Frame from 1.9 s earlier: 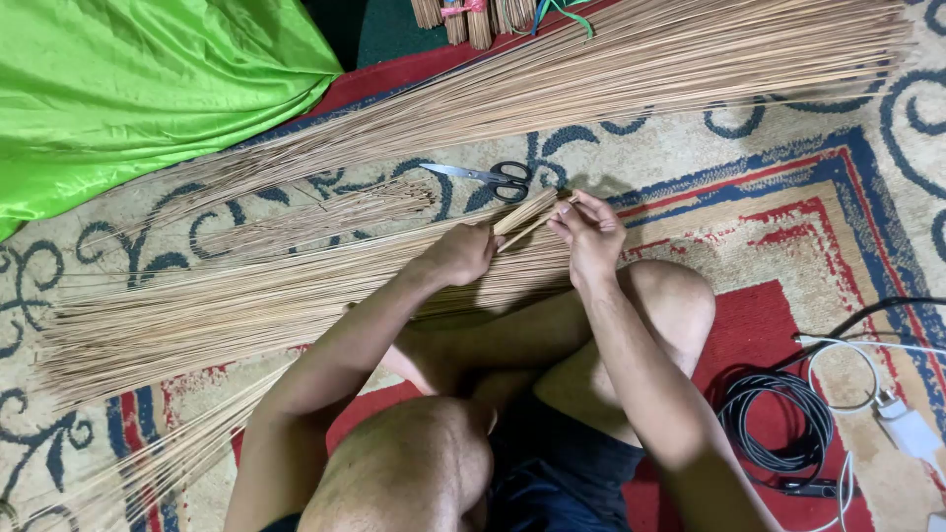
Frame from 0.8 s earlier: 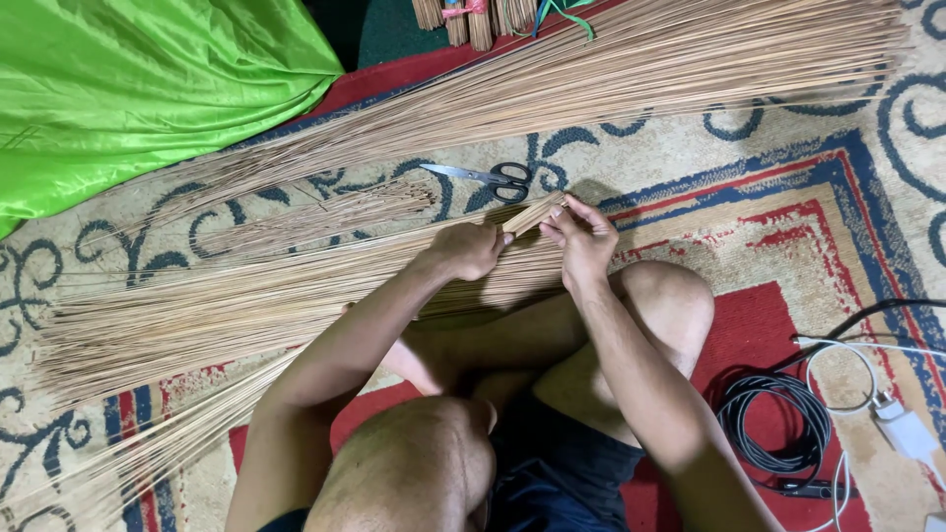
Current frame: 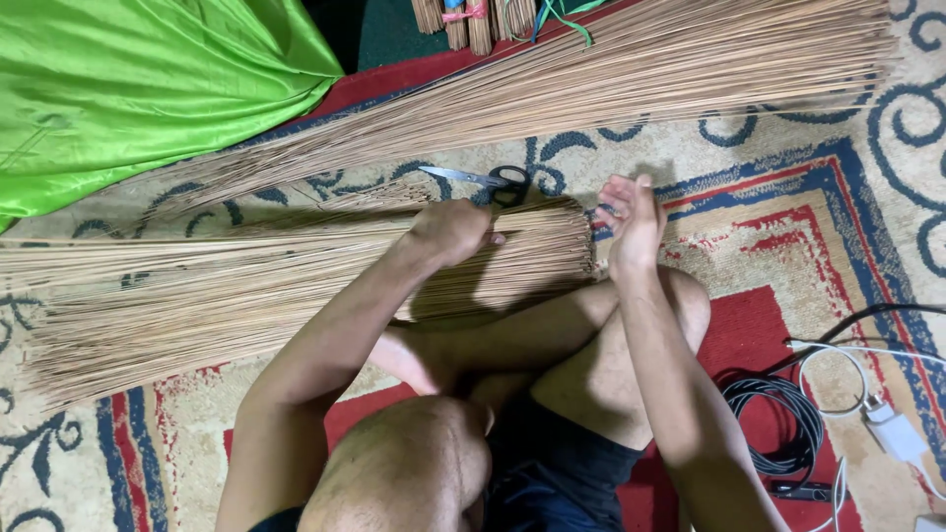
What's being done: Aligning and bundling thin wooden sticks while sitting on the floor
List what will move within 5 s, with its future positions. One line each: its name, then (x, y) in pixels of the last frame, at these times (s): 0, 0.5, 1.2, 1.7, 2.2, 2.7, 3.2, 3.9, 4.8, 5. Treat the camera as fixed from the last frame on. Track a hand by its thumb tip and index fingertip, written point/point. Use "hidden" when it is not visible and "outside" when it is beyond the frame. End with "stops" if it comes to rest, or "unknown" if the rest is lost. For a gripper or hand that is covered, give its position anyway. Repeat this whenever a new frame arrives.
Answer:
bundle of long thin wooden sticks: (355, 241) (354, 251) (351, 264) (351, 250) (349, 258) (348, 276) (350, 260) stops
left hand: (489, 250)/(474, 244) (501, 265)/(488, 260) (484, 266)/(468, 269) (470, 253)/(468, 265) (490, 270)/(475, 271) (484, 275)/(471, 273) (494, 270)/(477, 262) (471, 253)/(473, 259) (475, 254)/(473, 259) (486, 268)/(471, 279)
right hand: (645, 174)/(615, 176) (657, 165)/(583, 156) (657, 156)/(583, 147) (597, 172)/(536, 181) (534, 268)/(540, 255) (533, 257)/(531, 243) (537, 255)/(545, 248) (536, 262)/(549, 260) (536, 261)/(546, 254) (542, 238)/(552, 229)

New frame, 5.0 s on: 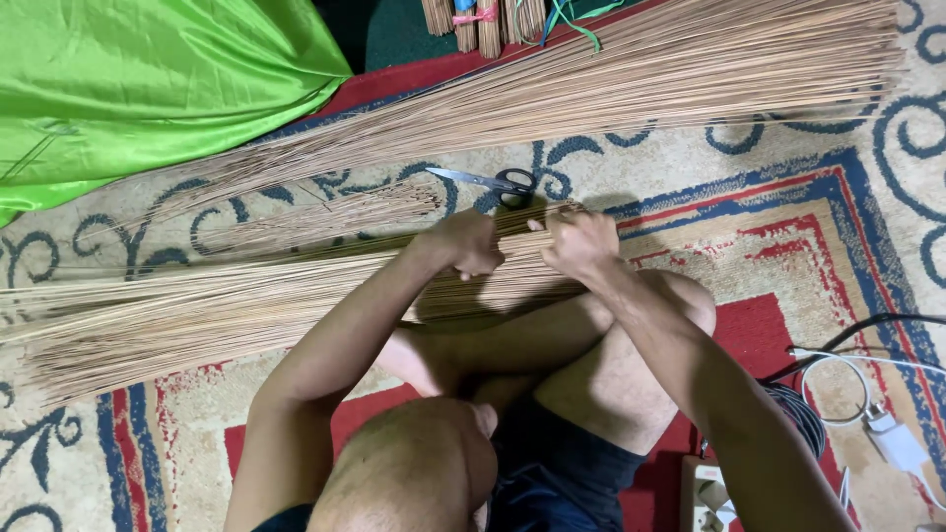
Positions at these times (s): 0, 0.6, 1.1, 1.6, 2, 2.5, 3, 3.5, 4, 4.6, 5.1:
bundle of long thin wooden sticks: (355, 266) (354, 260) (356, 273) (357, 265) (355, 281) (347, 282) (348, 284) (359, 273) stops
left hand: (492, 271)/(477, 281) (472, 258)/(473, 265) (475, 271)/(467, 265) (467, 262)/(465, 257) (457, 257)/(452, 260) (443, 261)/(440, 256) (449, 265)/(441, 258) (481, 248)/(478, 248) (517, 248)/(496, 249) (523, 253)/(490, 246) (526, 258)/(489, 245)
right hand: (548, 242)/(559, 234) (535, 274)/(547, 270) (527, 258)/(537, 232) (663, 155)/(592, 154) (583, 181)/(584, 176) (584, 239)/(577, 231) (583, 242)/(578, 236) (585, 221)/(584, 205) (582, 213)/(595, 192) (573, 217)/(587, 209) (570, 217)/(584, 207)

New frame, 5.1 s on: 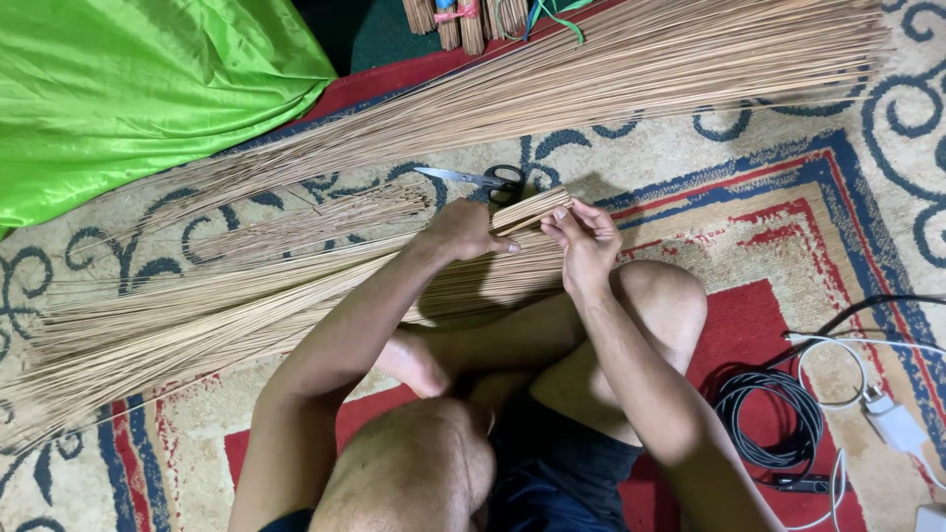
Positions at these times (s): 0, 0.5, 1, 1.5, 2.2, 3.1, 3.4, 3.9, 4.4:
left hand: (516, 254)/(479, 243) (500, 250)/(477, 244) (486, 245)/(473, 247) (507, 269)/(491, 261) (490, 267)/(478, 265) (492, 269)/(473, 283) (476, 253)/(473, 258) (495, 273)/(479, 286) (494, 270)/(481, 270)
right hand: (558, 211)/(571, 200) (557, 211)/(569, 202) (552, 213)/(566, 202) (619, 156)/(555, 158) (603, 158)/(542, 163) (538, 234)/(544, 232) (537, 251)/(545, 241) (522, 244)/(548, 233) (542, 254)/(550, 246)

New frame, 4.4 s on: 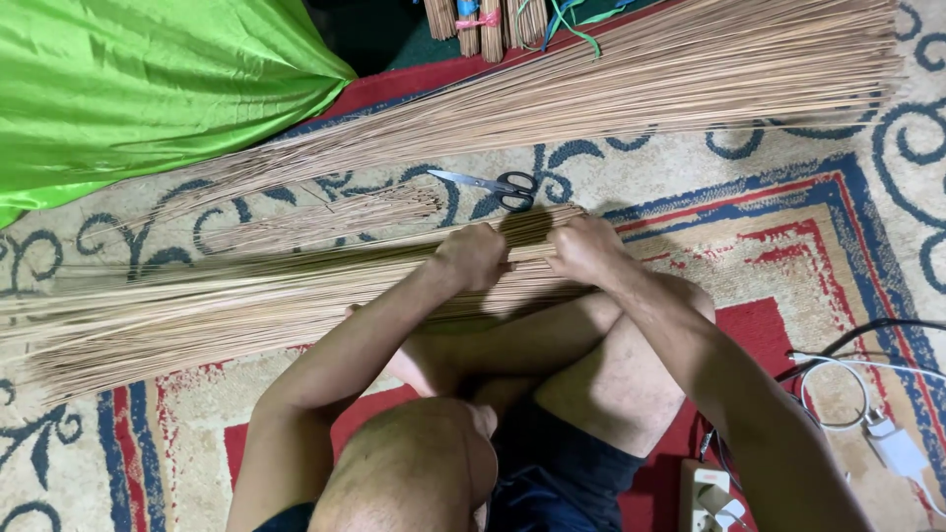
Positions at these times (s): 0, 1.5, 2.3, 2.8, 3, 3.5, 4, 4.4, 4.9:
bundle of long thin wooden sticks: (355, 275) (355, 272) (356, 278) (361, 275) (348, 276) (341, 289) stops
left hand: (504, 275)/(491, 274) (485, 259)/(484, 264) (476, 266)/(476, 267) (493, 273)/(489, 271) (466, 258)/(462, 258) (450, 258)/(444, 256) (449, 264)/(442, 262) (452, 268)/(445, 265) (456, 269)/(446, 267)
right hand: (551, 261)/(560, 254) (546, 265)/(549, 252) (668, 150)/(612, 152) (601, 175)/(538, 190) (628, 158)/(590, 166) (594, 211)/(589, 201) (583, 232)/(573, 223) (584, 237)/(578, 236) (583, 246)/(577, 230)

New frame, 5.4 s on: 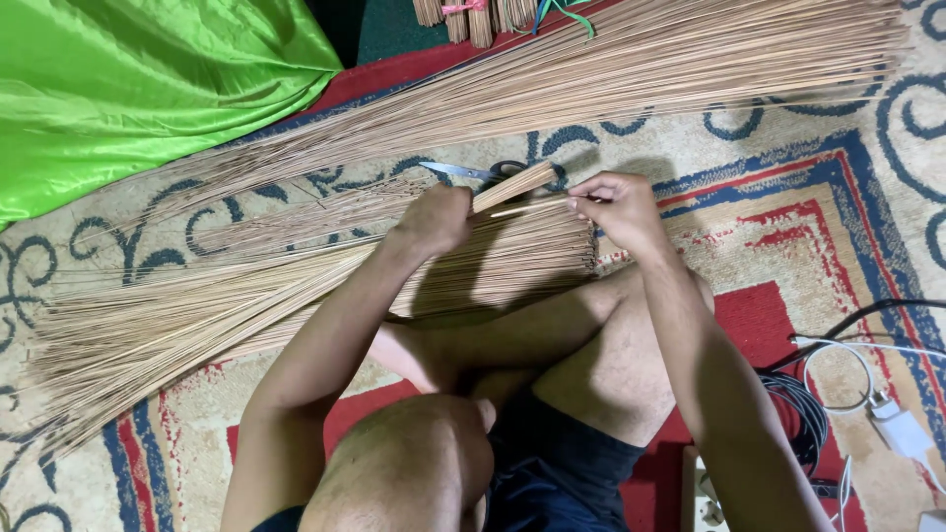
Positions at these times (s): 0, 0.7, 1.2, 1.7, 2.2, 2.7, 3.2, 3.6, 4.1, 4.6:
bundle of long thin wooden sticks: (337, 273) (359, 262) (379, 278) (375, 284) (376, 289) (377, 290) (380, 292) (354, 269) (347, 257) (348, 250)
short thin wooden stick: (529, 207) (535, 216) (515, 232) (510, 231) (518, 227) hidden hidden hidden hidden hidden
left hand: (464, 231)/(460, 226) (509, 234)/(486, 244) (513, 228)/(489, 244) (522, 235)/(487, 256) (527, 257)/(493, 250) (523, 261)/(492, 255) (504, 253)/(496, 266) (509, 254)/(486, 261) (503, 254)/(488, 247) (479, 258)/(474, 254)
right hand: (575, 207)/(572, 191) (585, 193)/(599, 179) (566, 194)/(582, 182) (560, 196)/(575, 183) (559, 200)/(573, 186) (561, 200)/(576, 186) (562, 200)/(580, 184) (564, 239)/(569, 160) (547, 238)/(558, 232) (544, 258)/(560, 240)

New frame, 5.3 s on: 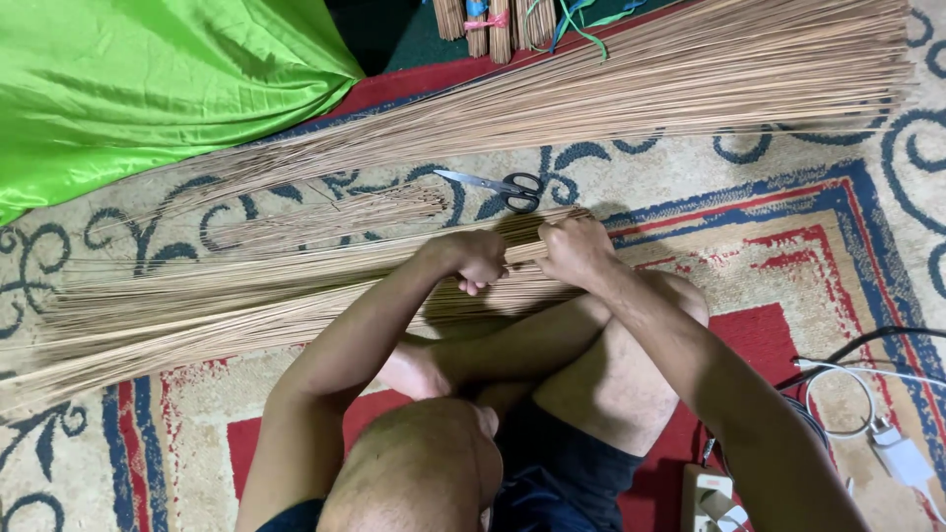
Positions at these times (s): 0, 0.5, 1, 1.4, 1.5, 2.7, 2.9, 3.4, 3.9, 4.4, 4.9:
bundle of long thin wooden sticks: (355, 291) (352, 254) (352, 241) (354, 261) (354, 266) (353, 243) (352, 252) (358, 257) (357, 246) (359, 260) (357, 229)
left hand: (497, 278)/(493, 283) (500, 263)/(486, 259) (482, 244)/(483, 251) (491, 262)/(481, 272) (497, 261)/(486, 279) (486, 250)/(485, 255) (495, 270)/(480, 284) (472, 252)/(476, 250) (474, 254)/(477, 255) (474, 256)/(476, 254) (479, 256)/(482, 261)
right hand: (541, 259)/(548, 247) (545, 251)/(553, 244) (545, 263)/(558, 248) (543, 246)/(548, 232) (535, 237)/(556, 231) (545, 263)/(549, 258) (549, 260)/(532, 236) (679, 149)/(605, 145) (635, 163)/(563, 167) (653, 156)/(584, 149) (546, 274)/(547, 257)

